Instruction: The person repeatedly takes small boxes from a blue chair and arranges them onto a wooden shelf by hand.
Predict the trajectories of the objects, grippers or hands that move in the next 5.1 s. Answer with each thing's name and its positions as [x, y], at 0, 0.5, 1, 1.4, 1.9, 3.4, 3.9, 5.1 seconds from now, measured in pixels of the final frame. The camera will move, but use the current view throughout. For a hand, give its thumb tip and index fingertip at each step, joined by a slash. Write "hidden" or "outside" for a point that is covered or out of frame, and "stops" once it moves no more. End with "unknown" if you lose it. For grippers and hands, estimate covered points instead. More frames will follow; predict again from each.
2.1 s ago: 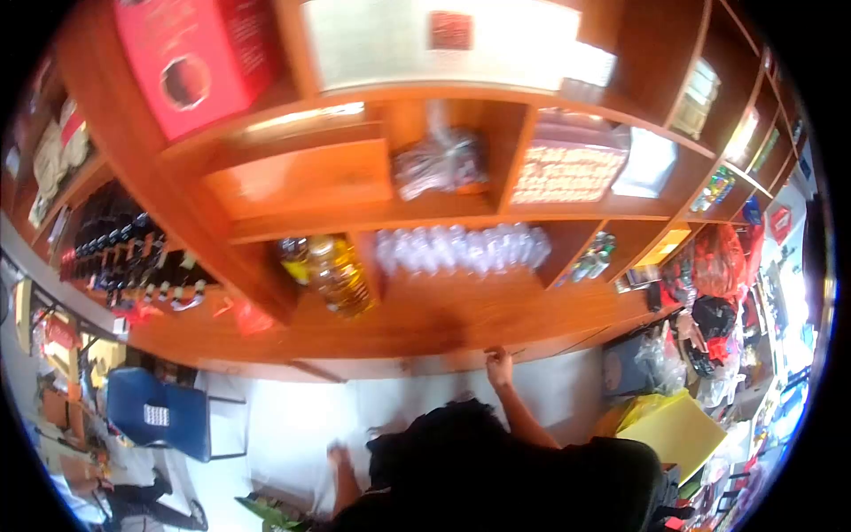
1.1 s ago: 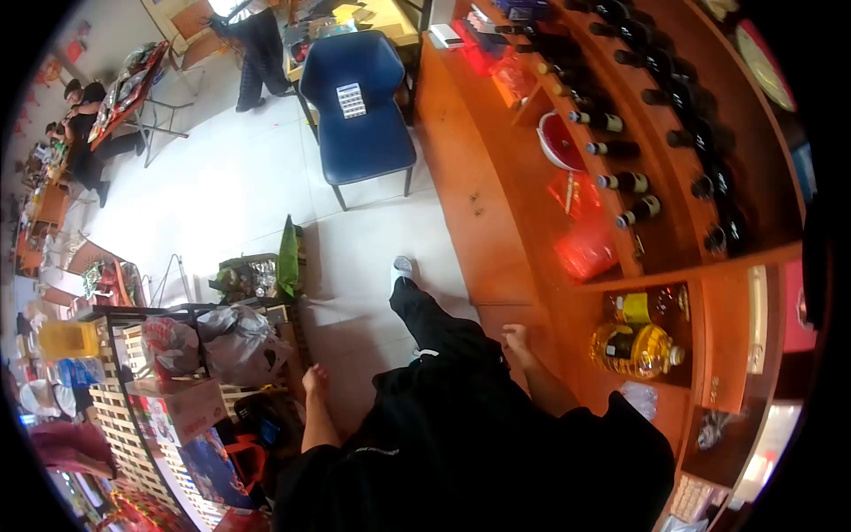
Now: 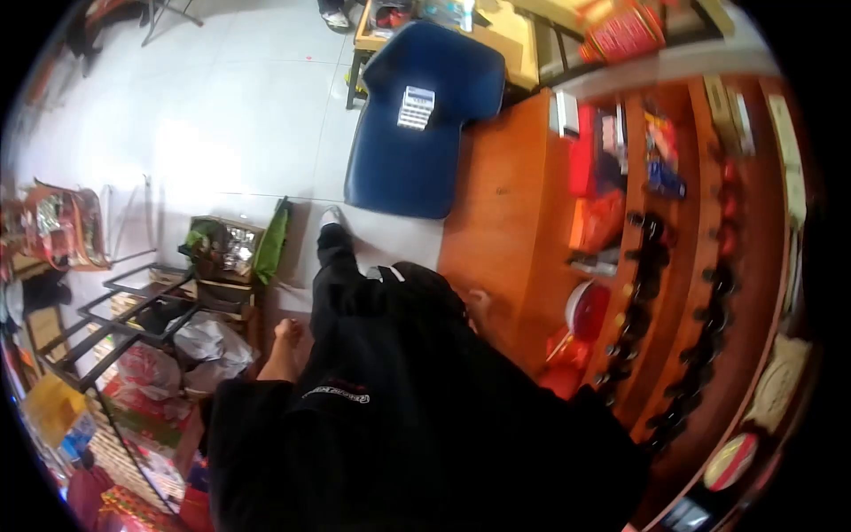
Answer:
small white and blue box: [419, 101] [419, 101] [419, 102] [403, 99] [345, 110] [458, 527] outside outside
left hand: [290, 322]/[296, 321] [355, 146]/[358, 148] [418, 104]/[411, 91] [421, 106]/[397, 84] [336, 107]/[333, 102] outside outside outside
right hand: [470, 298]/[469, 291] [474, 181]/[468, 178] [424, 98]/[429, 99] [413, 90]/[416, 83] [359, 107]/[362, 87] outside/[455, 529] outside outside

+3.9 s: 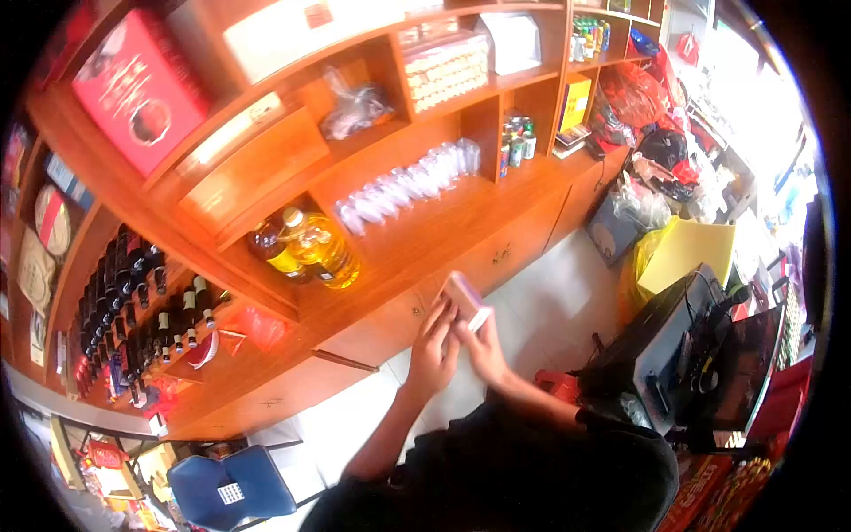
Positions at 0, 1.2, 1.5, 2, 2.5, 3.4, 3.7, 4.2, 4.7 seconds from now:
small white and blue box: [465, 301] outside outside outside outside hidden hidden hidden hidden
left hand: [458, 332]/[454, 305] outside [440, 1]/outside [464, 17]/[467, 12] [501, 422]/[502, 424] [507, 468]/[505, 464] [453, 495]/[458, 494] [416, 495]/[420, 495] [325, 528]/[324, 526]
right hand: [460, 322]/[467, 304] outside outside outside outside [405, 372]/[405, 372] [353, 394]/[356, 395] [326, 407]/[327, 409] [255, 423]/[258, 422]

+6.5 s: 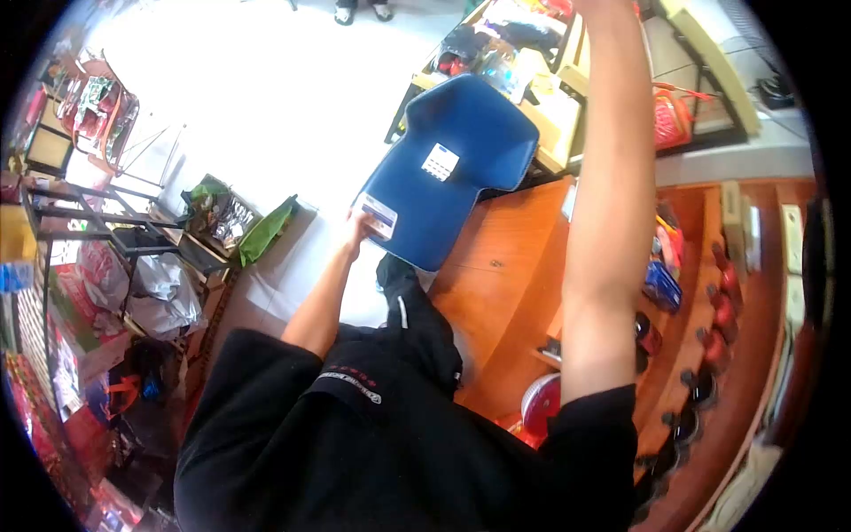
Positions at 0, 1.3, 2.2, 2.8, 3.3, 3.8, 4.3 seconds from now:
small white and blue box: [378, 217] outside hidden outside outside hidden hidden
left hand: [370, 211]/[359, 203] outside unknown

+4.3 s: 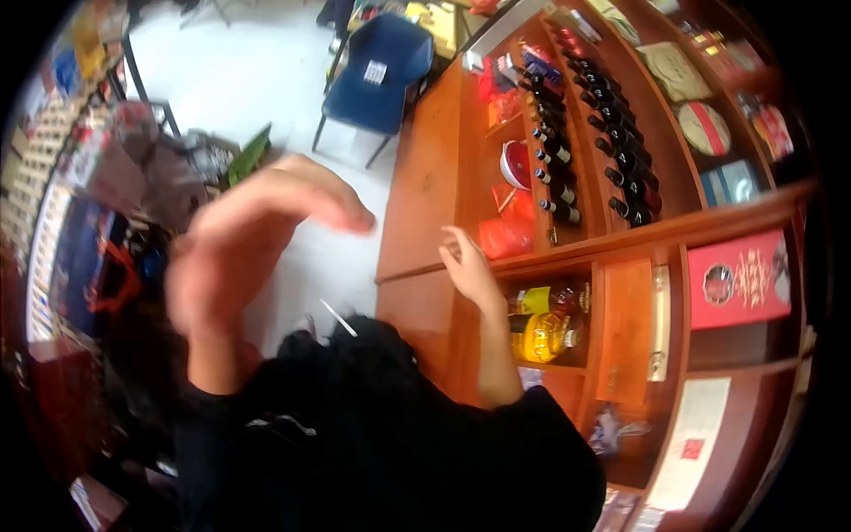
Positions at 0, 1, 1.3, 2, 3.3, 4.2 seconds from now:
small white and blue box: [376, 70] [376, 70] [376, 70] [376, 70] [372, 72] outside
left hand: [195, 264]/[342, 236] [537, 6]/[557, 49] outside/[494, 5] [231, 161]/[236, 166] [370, 72]/[366, 73] outside
right hand: [440, 256]/[444, 235] [441, 172]/[440, 168] [425, 150]/[424, 149] [423, 125]/[420, 123] [378, 74]/[380, 76] outside

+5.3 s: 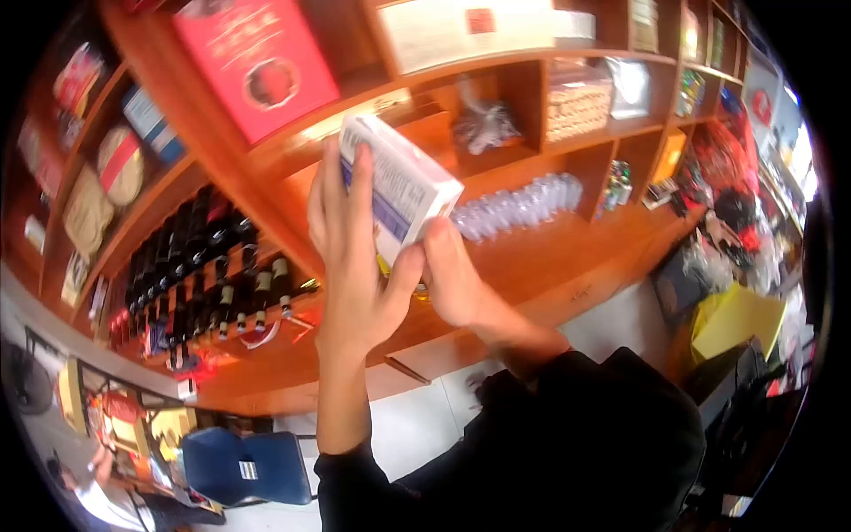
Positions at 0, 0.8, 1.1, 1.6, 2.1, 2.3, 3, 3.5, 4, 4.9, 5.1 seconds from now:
small white and blue box: [396, 184] [616, 6] [597, 5] [602, 12] [606, 19] [603, 20] hidden hidden hidden hidden hidden
left hand: [419, 243]/[358, 151] [613, 25]/[609, 9] [601, 25]/[592, 8] [591, 26]/[581, 14] [576, 33]/[575, 11] [578, 31]/[580, 9] [574, 32]/[570, 9] [573, 30]/[568, 11] [580, 30]/[576, 17] [556, 27]/[557, 9] [558, 28]/[560, 6]
right hand: [436, 218]/[377, 171] [616, 23]/[621, 13] [597, 21]/[596, 16] [589, 23]/[584, 15] [595, 36]/[593, 15] [586, 31]/[585, 10] [585, 29]/[583, 9] [595, 29]/[589, 12] [584, 32]/[581, 26] [584, 37]/[580, 17] [588, 30]/[582, 14]

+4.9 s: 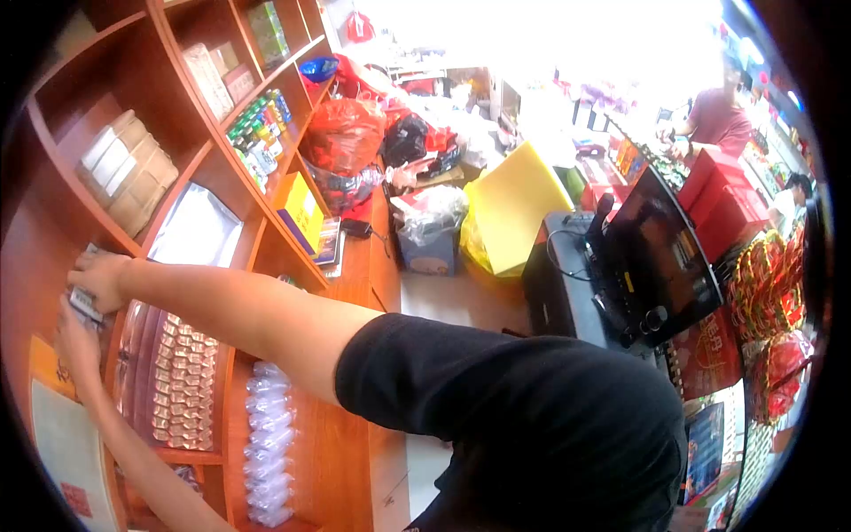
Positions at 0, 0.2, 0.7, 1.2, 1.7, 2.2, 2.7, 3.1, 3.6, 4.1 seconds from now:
row of small white boxes: [85, 303] [86, 303] [81, 308] [76, 316] [73, 300] [79, 312] [79, 320] [82, 317] [78, 316] [78, 311]
right hand: [98, 316]/[77, 291] [89, 305]/[73, 289] [97, 313]/[76, 287] [90, 324]/[78, 301] [128, 288]/[101, 295] [109, 309]/[99, 294] [97, 304]/[76, 279] [91, 299]/[69, 281] stops

